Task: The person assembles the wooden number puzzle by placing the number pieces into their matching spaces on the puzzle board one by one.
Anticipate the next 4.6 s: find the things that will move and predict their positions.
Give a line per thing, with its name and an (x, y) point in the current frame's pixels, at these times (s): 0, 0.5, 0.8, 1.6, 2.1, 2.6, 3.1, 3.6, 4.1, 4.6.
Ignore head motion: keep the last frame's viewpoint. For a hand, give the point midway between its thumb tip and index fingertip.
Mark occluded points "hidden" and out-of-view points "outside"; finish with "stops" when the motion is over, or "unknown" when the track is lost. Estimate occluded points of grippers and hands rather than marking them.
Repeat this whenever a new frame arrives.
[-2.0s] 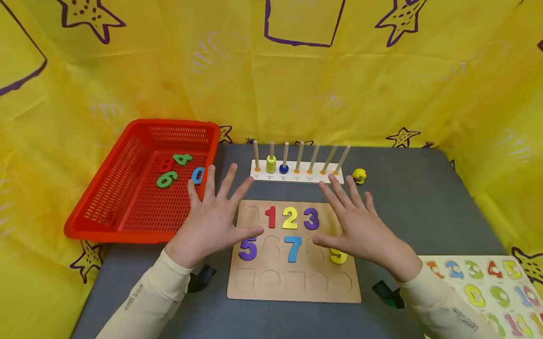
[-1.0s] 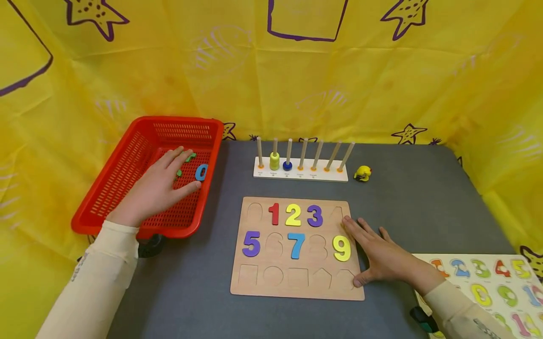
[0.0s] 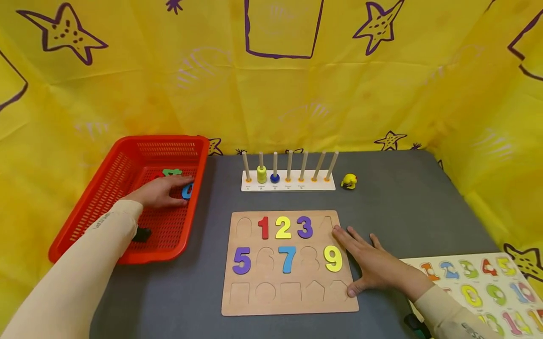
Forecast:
blue number 0 piece: (187, 191) (188, 190) (187, 180) (224, 196) (246, 225) stops
left hand: (185, 191) (188, 190) (183, 182) (222, 204) (245, 229) (243, 234) (244, 234) (243, 233) (241, 229) (247, 224)

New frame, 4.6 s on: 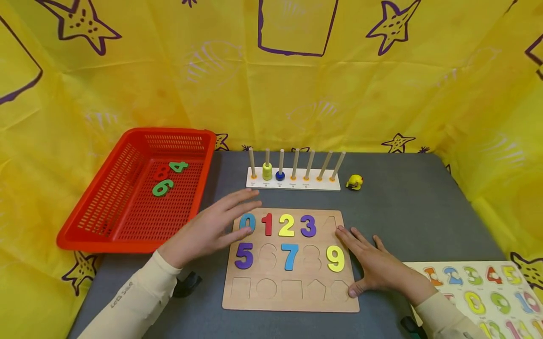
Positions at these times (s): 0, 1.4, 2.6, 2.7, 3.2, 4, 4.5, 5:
green number 4 piece: (178, 167) (180, 166) (187, 169) (187, 168) (180, 156) (237, 169) (302, 215) (328, 225)
left hand: (252, 220) (180, 163) (188, 169) (187, 169) (181, 156) (240, 174) (306, 217) (332, 227)

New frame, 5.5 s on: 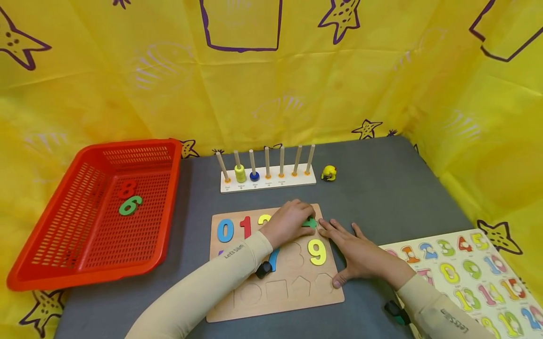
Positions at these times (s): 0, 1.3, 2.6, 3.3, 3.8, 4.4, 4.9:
red number 8 piece: (127, 188) (127, 188) hidden (124, 189) (121, 175) (185, 180) (266, 228)
left hand: (313, 226) (250, 193) (126, 185) (124, 190) (124, 175) (185, 183) (268, 231)

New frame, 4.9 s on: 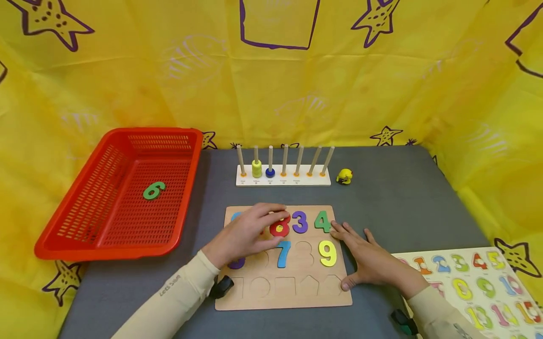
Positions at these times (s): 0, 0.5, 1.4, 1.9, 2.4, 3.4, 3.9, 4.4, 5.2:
red number 8 piece: (280, 225) (298, 249) (304, 254) stops
green number 6 piece: (154, 190) (154, 190) (154, 190) (154, 190) (154, 190) (154, 190) (156, 191) (154, 191) (187, 180)
left hand: (282, 228) (303, 252) (308, 260) (308, 260) (306, 257) (157, 183) (158, 196) (156, 194) (187, 185)

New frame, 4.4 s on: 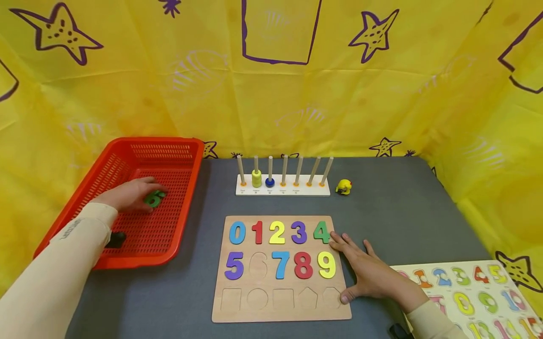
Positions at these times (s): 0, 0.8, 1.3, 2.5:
green number 6 piece: (154, 199) (186, 188) (224, 229) (258, 264)
left hand: (156, 202) (187, 193) (227, 232) (263, 268)

